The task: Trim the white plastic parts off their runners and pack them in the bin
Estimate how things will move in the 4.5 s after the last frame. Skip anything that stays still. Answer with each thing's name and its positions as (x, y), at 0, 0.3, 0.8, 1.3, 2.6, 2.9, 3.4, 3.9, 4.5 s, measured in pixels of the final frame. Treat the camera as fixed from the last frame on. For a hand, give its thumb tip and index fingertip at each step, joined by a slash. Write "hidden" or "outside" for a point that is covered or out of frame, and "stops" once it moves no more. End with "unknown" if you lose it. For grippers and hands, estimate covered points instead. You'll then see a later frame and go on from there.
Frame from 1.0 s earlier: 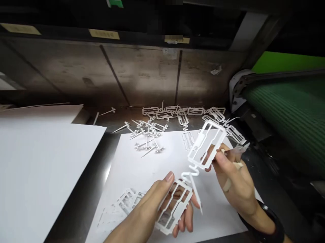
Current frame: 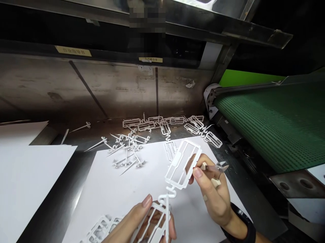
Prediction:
cream-handled cutting nippers: (215, 169) (196, 164) (195, 171) (182, 185) (183, 189) (183, 190) (186, 181) (182, 195) (182, 195)
white plastic frame: (151, 225) (150, 229) (139, 204) (149, 214) (149, 208) (149, 208) (150, 203) (144, 201) (150, 201)
white plastic frame: (183, 164) (168, 151) (140, 148) (162, 149) (166, 146) (166, 147) (168, 146) (172, 148) (183, 158)
white S-shaped plastic runner: (168, 196) (162, 182) (140, 169) (158, 174) (158, 176) (157, 178) (159, 174) (158, 173) (167, 180)
left hand: (156, 187)/(175, 240) (146, 184)/(173, 223) (153, 187)/(149, 192) (128, 185)/(164, 186) (163, 196)/(167, 195) (164, 194)/(165, 198) (161, 192)/(165, 198) (157, 188)/(159, 200) (163, 196)/(163, 211)
right hand: (195, 168)/(193, 183) (183, 165)/(182, 177) (178, 175)/(183, 193) (165, 187)/(167, 193) (162, 192)/(166, 198) (164, 192)/(164, 198) (167, 184)/(170, 189) (172, 197)/(186, 201) (173, 197)/(181, 207)

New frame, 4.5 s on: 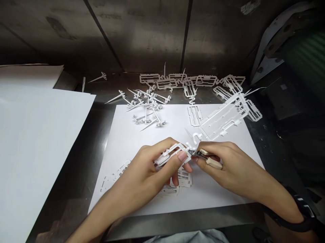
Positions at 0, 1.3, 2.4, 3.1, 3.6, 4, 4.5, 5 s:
cream-handled cutting nippers: (207, 158) (229, 149) (217, 144) (218, 140) (210, 155) (209, 155) (209, 157) (206, 162)
white plastic frame: (173, 157) (171, 170) hidden hidden hidden hidden hidden hidden
white plastic frame: (224, 117) (211, 138) (187, 161) (178, 148) (173, 148) (173, 155) (175, 156) (173, 160)
white S-shaped plastic runner: (196, 140) (202, 150) (193, 129) (175, 117) (191, 128) (193, 135) (197, 138) (197, 142)
left hand: (190, 155)/(188, 169) (183, 168)/(185, 172) (181, 145)/(208, 144) (143, 127)/(192, 142) (186, 146)/(184, 150) (190, 153)/(188, 159) (190, 155)/(188, 161) (189, 163)/(182, 172)
right hand: (196, 158)/(204, 168) (208, 150)/(223, 161) (198, 141)/(200, 151) (202, 139)/(207, 157) (195, 154)/(207, 168) (196, 155)/(205, 167) (195, 157)/(201, 169) (191, 163)/(201, 177)

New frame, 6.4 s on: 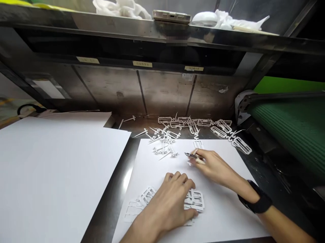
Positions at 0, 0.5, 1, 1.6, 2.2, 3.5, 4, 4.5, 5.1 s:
cream-handled cutting nippers: (194, 158) (204, 130) (231, 153) (219, 166) (218, 166) (238, 156) (241, 157) stops
white S-shaped plastic runner: (190, 163) (130, 157) stops
white plastic frame: (198, 144) (202, 150) (206, 197) (187, 172) (193, 175) (205, 196) (204, 202) (203, 201) (199, 192)
white plastic frame: (193, 128) (194, 129) (189, 138) (182, 129) (186, 132) (213, 148) (214, 153) (213, 154) (214, 149)
white S-shaped plastic runner: (196, 136) (198, 138) (196, 157) (184, 148) (189, 151) (208, 170) (209, 176) (208, 177) (207, 170)
left hand: (199, 220)/(194, 194) (195, 176)/(195, 184) (204, 173)/(209, 179) (188, 156)/(192, 155) (181, 154)/(199, 158) (198, 167)/(217, 181) (201, 185)/(214, 184) (213, 202)/(214, 182) (225, 201)/(213, 189)
right hand: (190, 159)/(189, 159) (200, 129)/(202, 130) (216, 156)/(211, 156) (209, 166)/(212, 178) (207, 167)/(208, 175) (224, 153)/(222, 159) (228, 154)/(225, 159) (228, 153)/(225, 160) (229, 153)/(225, 153)

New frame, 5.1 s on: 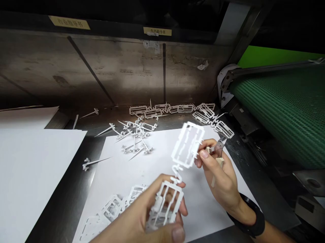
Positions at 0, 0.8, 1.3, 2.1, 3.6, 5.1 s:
cream-handled cutting nippers: (218, 153) (187, 157) (190, 161) (217, 158) (204, 161) (186, 178)
white plastic frame: (165, 207) (120, 208) (122, 210) (148, 216) (137, 207) (152, 182)
white plastic frame: (188, 144) (145, 129) (149, 133) (185, 153) (158, 134) (182, 134)
white S-shaped plastic runner: (177, 173) (139, 160) (143, 162) (168, 186) (151, 161) (167, 158)
left hand: (187, 232)/(183, 200) (127, 177)/(161, 180) (134, 160)/(163, 185) (161, 178)/(192, 223) (146, 162)/(167, 198) (165, 179)/(163, 154)
right hand: (203, 150)/(199, 151) (177, 159)/(178, 169) (174, 162)/(180, 171) (199, 154)/(197, 173) (187, 160)/(186, 172) (179, 182)/(191, 187)

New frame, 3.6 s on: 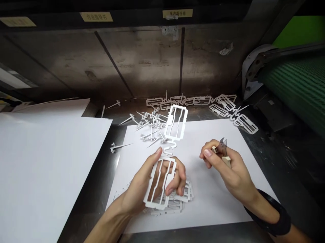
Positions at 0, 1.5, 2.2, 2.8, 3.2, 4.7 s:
cream-handled cutting nippers: (223, 152) (201, 167) (205, 170) (206, 175) (204, 177) (208, 160)
white plastic frame: (160, 183) (171, 165) (170, 167) (174, 174) (173, 175) (176, 188)
white plastic frame: (176, 122) (200, 124) (203, 129) (212, 142) (209, 145) (188, 171)
white S-shaped plastic runner: (169, 146) (184, 146) (187, 149) (195, 158) (193, 160) (187, 143)
left hand: (165, 147)/(185, 181) (181, 165)/(180, 143) (184, 170)/(186, 147) (187, 175)/(194, 155) (188, 172)/(195, 156) (179, 158)/(183, 145)
right hand: (204, 149)/(203, 161) (194, 170)/(207, 176) (191, 169)/(204, 180) (191, 175)/(200, 190) (190, 180)/(200, 193) (192, 165)/(200, 183)

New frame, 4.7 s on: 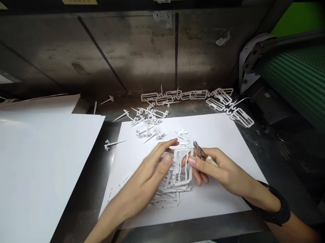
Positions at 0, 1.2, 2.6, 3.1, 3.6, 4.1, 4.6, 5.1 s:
cream-handled cutting nippers: (203, 155) (200, 162) (199, 167) (210, 140) (173, 117) (176, 82) (204, 85) (208, 131)
white plastic frame: (182, 167) (144, 163) (148, 173) (145, 192) (119, 238) (119, 238) (119, 238) hidden
white S-shaped plastic runner: (182, 138) (178, 140) (184, 148) (203, 144) (157, 122) hidden hidden hidden
white plastic frame pair on runner: (176, 98) (176, 98) (176, 98) (176, 98) (176, 98) (176, 95) (169, 92) (170, 124)
left hand: (173, 154)/(178, 140) (177, 156)/(183, 165) (184, 165)/(183, 181) (181, 175)/(181, 178) (181, 182)/(179, 172) (176, 169)/(174, 177) (138, 144)/(120, 122) (164, 162)/(163, 164)
right hand: (187, 160)/(195, 178) (188, 162)/(206, 172) (187, 168)/(199, 184) (202, 141)/(207, 143) (164, 122)/(168, 121) (171, 87)/(175, 84) (178, 85)/(182, 93) (197, 128)/(189, 133)

